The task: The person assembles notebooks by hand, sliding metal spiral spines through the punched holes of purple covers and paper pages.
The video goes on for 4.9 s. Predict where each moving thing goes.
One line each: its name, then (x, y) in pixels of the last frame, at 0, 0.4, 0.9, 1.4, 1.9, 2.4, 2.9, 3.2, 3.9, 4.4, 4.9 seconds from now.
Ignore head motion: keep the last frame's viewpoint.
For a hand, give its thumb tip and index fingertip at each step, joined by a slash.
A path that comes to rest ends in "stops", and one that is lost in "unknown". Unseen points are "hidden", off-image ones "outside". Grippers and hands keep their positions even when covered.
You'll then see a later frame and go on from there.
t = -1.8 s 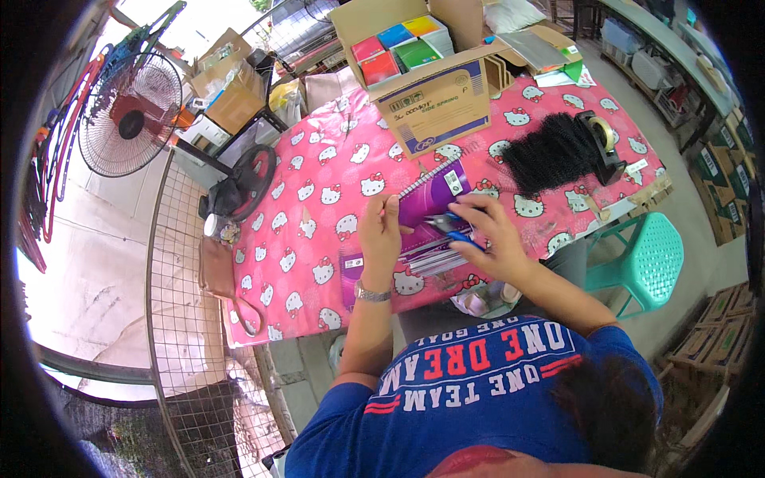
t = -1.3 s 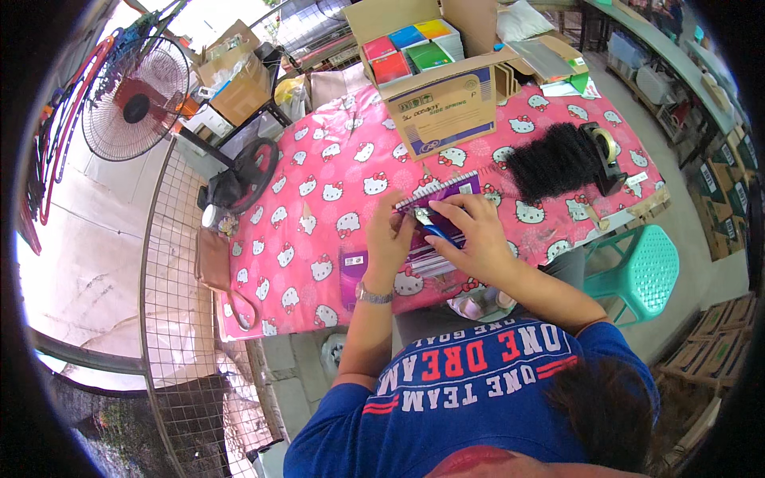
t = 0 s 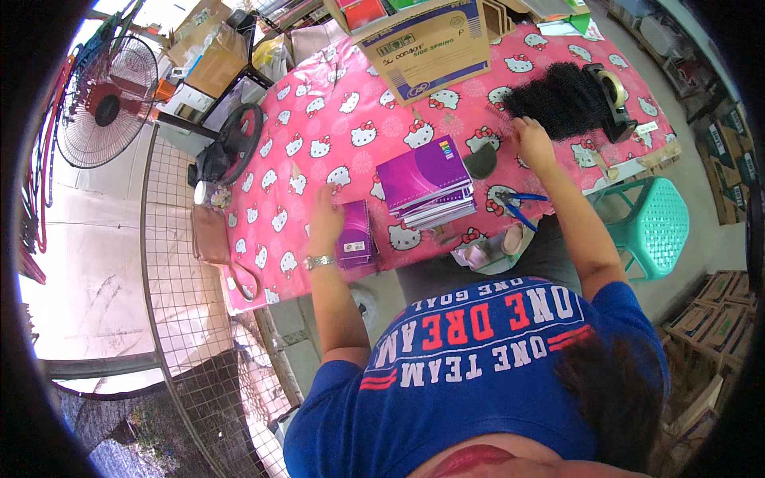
blue-handled pliers: (516, 206) (516, 206) (516, 206) (516, 206) (516, 206) (516, 206) (516, 206) (516, 206) (519, 208) (456, 181) (469, 210)
dark green rubber pad: (480, 161) (480, 161) (480, 161) (480, 161) (480, 161) (459, 141) (435, 128) (431, 130) (499, 148) stops
purple notebook: (422, 173) (421, 164) (430, 156) (432, 158) (445, 166) (437, 169) (426, 164) (425, 165) (426, 149) (429, 140) (418, 138)
black spiral coil: hidden (509, 125) (478, 142) (467, 147) (476, 179) (483, 177) (464, 156) (437, 153) (413, 122) (412, 131) (413, 136)
left hand: (345, 200)/(340, 182) (445, 199)/(449, 179) (430, 160)/(429, 147) (436, 162)/(433, 145) (442, 167)/(436, 155) (437, 169)/(421, 151) (404, 165)/(391, 150) (405, 165)/(391, 151) (382, 153)/(378, 144) (389, 160)/(384, 147) (385, 176)/(382, 165)
right hand: (513, 141)/(517, 134) (508, 141)/(507, 133) (468, 150)/(456, 134) (467, 159)/(455, 137) (469, 155)/(464, 136) (481, 134)/(451, 127) (460, 134)/(428, 128) (442, 134)/(423, 131) (513, 212)/(510, 187) (436, 190)/(428, 155) (428, 203)/(415, 183)

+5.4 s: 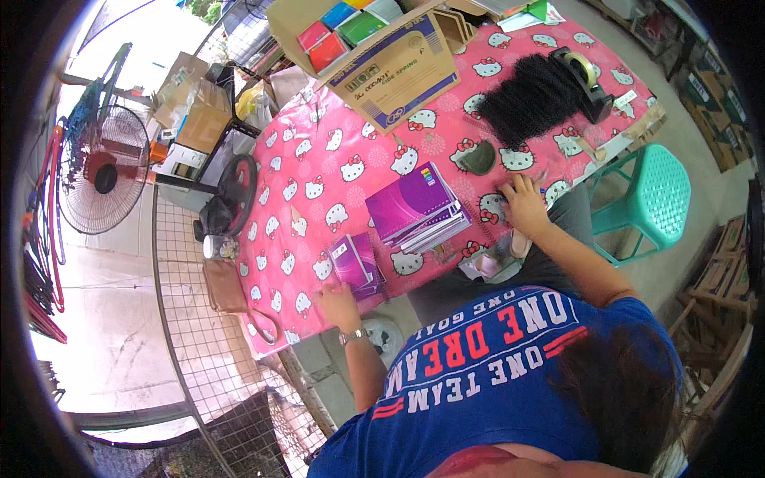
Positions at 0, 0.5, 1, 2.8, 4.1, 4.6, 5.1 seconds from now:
blue-handled pliers: (526, 197) (525, 199) (525, 199) (525, 199) (500, 194) (427, 224) (428, 218)
dark green rubber pad: (478, 158) (478, 158) hidden (412, 152) (474, 165) stops
purple notebook: (410, 200) (406, 200) (410, 195) (401, 195) (396, 188) (409, 170) (353, 185)
black spiral coil: hidden (478, 192) (439, 168) (409, 179) (388, 168) (401, 163) (356, 181)
left hand: (340, 283)/(330, 282) (428, 225)/(429, 211) (410, 195)/(403, 185) (379, 202)/(365, 188) (361, 193)/(357, 188) (388, 195)/(380, 187) (336, 214)/(330, 208)
right hand: (501, 207)/(502, 190) (482, 202)/(478, 186) (458, 174)/(436, 165) (434, 143)/(416, 143) (493, 199)/(486, 177) (438, 241)/(426, 193) (439, 229)/(422, 199)

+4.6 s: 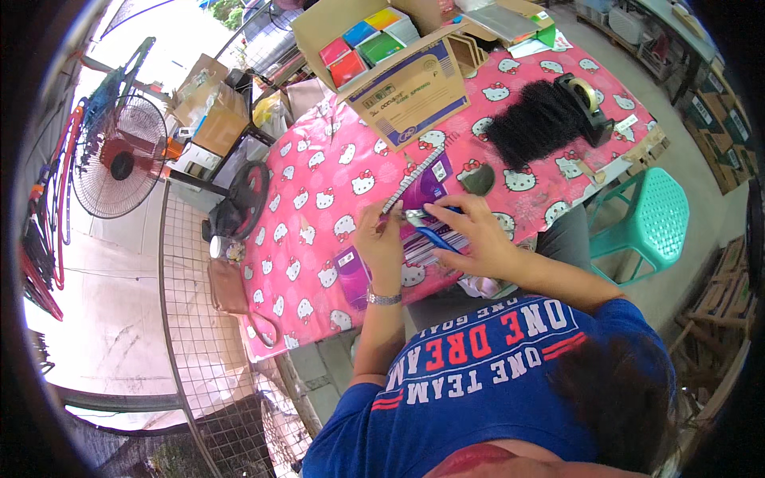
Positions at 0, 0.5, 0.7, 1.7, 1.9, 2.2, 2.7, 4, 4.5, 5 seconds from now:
blue-handled pliers: (433, 229) (434, 224) (506, 205) (512, 223) stops
dark green rubber pad: (477, 180) (477, 180) (477, 180) (477, 180) (477, 180) (477, 180) (477, 180) (435, 166) (425, 170) (400, 166)
purple notebook: (418, 183) (367, 192) (343, 253) (353, 261) stops
black spiral coil: (411, 178) (369, 191) (331, 242) hidden hidden hidden hidden hidden hidden hidden
black spiral coil: hidden hidden hidden (461, 157) (452, 180) (442, 190) (439, 190) (470, 198) (432, 188) (415, 187)
left hand: (397, 207)/(390, 199) (348, 220)/(343, 214) (307, 234)/(306, 227) (412, 234)/(421, 217) (406, 208)/(406, 195) (416, 204)/(408, 195) (416, 201)/(409, 191) (426, 210)/(407, 198) (399, 207)/(385, 195) (388, 207)/(377, 199)
right hand: (441, 252)/(432, 206) (443, 240)/(429, 212) (507, 221)/(506, 193) (471, 170)/(460, 157) (449, 190)/(440, 179) (445, 189)/(435, 184) (443, 194)/(434, 183) (456, 180)/(442, 173) (450, 170)/(428, 163) (418, 164)/(402, 163)

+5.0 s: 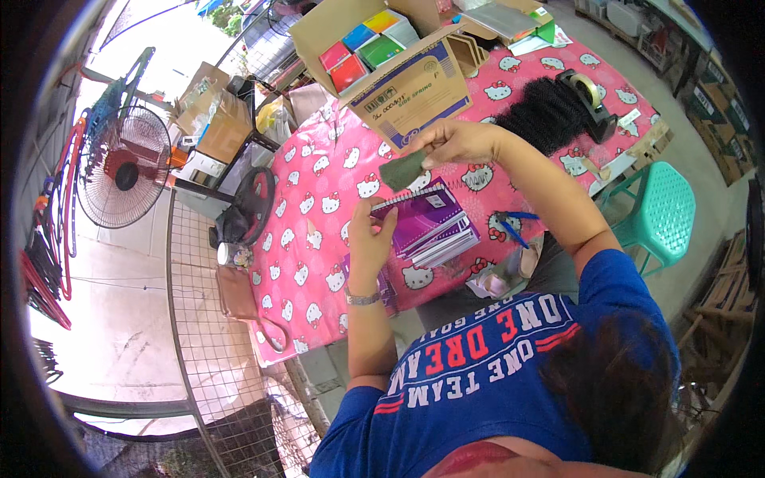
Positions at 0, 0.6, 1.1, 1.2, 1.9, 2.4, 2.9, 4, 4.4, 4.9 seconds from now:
blue-handled pliers: (512, 223) (512, 223) (512, 223) (512, 223) (396, 230) (416, 224) (517, 223) stops
dark green rubber pad: (403, 170) (472, 170) (443, 163) (474, 174) stops
purple notebook: (412, 208) (415, 203) (420, 203) (421, 192) (406, 189) (364, 204) (362, 269) (372, 262) stops
purple notebook: hidden hidden hidden hidden hidden (407, 220) (407, 220) (429, 210) (425, 207) (424, 214)
black spiral coil: (421, 189) (417, 184) (414, 186) (411, 175) (403, 183) (351, 207) hidden hidden hidden hidden
black spiral coil: hidden hidden hidden hidden hidden hidden hidden (490, 143) (487, 148) (463, 193)
left hand: (394, 209)/(383, 202) (389, 207)/(374, 194) (394, 204)/(383, 194) (392, 198)/(384, 190) (386, 211)/(382, 203) (351, 233)/(349, 233) (355, 276)/(346, 275) (428, 212)/(413, 196) (439, 198)/(414, 199) (438, 206)/(418, 208)
right hand: (422, 166)/(406, 165) (472, 177)/(468, 168) (453, 168)/(448, 161) (484, 191)/(476, 182) (413, 238)/(399, 205) (420, 234)/(413, 213) (494, 167)/(500, 157) (496, 130)/(488, 123) (487, 138)/(482, 132) (464, 192)/(467, 172)

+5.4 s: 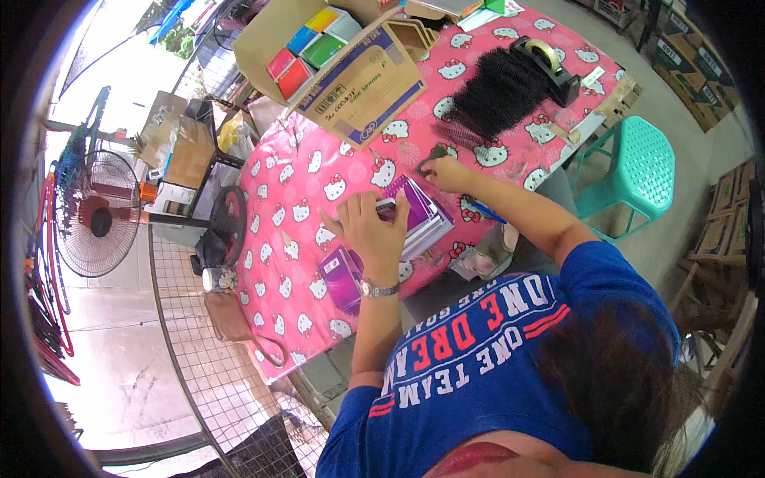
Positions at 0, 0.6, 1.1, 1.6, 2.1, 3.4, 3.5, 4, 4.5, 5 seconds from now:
dark green rubber pad: (432, 160) (432, 160) (432, 160) (432, 160) (390, 150) (434, 170) (434, 170) (421, 164) (408, 159) (381, 175)
black spiral coil: (428, 178) (396, 181) (392, 197) (393, 195) (431, 198) (444, 170) (439, 178) (386, 196) (433, 180) (423, 197)
left hand: (401, 196)/(378, 200) (382, 203)/(374, 194) (384, 209)/(375, 198) (395, 208)/(382, 194) (381, 207)/(361, 204) (377, 210)/(363, 209) (379, 210)/(363, 212) (376, 212)/(361, 213) (381, 213)/(365, 207) (382, 215)/(368, 213)
right hand: (427, 177)/(421, 171) (400, 181)/(389, 176) (405, 203)/(393, 191) (401, 195)/(380, 180) (408, 156)/(395, 150) (424, 160)/(430, 159) (383, 151)/(395, 160) (385, 200)/(390, 182) (411, 177)/(405, 158) (390, 172)/(362, 178)

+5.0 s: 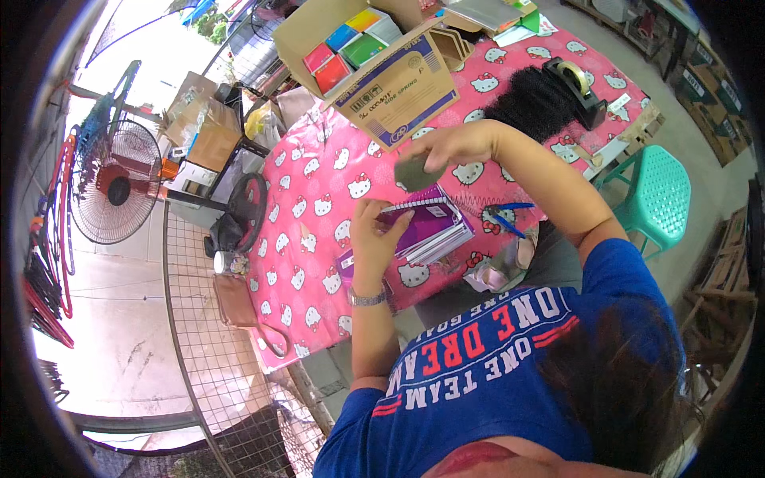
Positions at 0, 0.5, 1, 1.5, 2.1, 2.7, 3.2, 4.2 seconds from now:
blue-handled pliers: (507, 215) (507, 215) (507, 215) (486, 201) (385, 243) (457, 223) (510, 207) (510, 207)
dark green rubber pad: (417, 172) (404, 184) (460, 169) (463, 166) (463, 166) (463, 166) (463, 166) hidden
purple notebook: (414, 215) (411, 211) (410, 193) (398, 202) (405, 192) (360, 275) (350, 267) (350, 267)
purple notebook: hidden hidden (421, 221) (421, 221) (421, 221) (421, 221) (424, 212) (417, 205)
black spiral coil: (449, 201) (431, 195) (402, 179) (394, 182) (398, 186) (357, 276) hidden hidden
black spiral coil: hidden hidden hidden (467, 209) (467, 209) (467, 209) (455, 197) (436, 186)
left hand: (408, 213)/(394, 210) (409, 210)/(388, 201) (380, 198)/(372, 192) (378, 206)/(370, 199) (382, 222)/(377, 205) (337, 259)/(338, 258) (411, 201)/(408, 187) (415, 207)/(412, 192)
right hand: (424, 171)/(395, 174) (417, 188)/(401, 188) (466, 183)/(463, 163) (501, 208)/(505, 176) (411, 248)/(397, 218) (493, 206)/(493, 194) (461, 207)/(453, 192) (447, 191)/(431, 180)

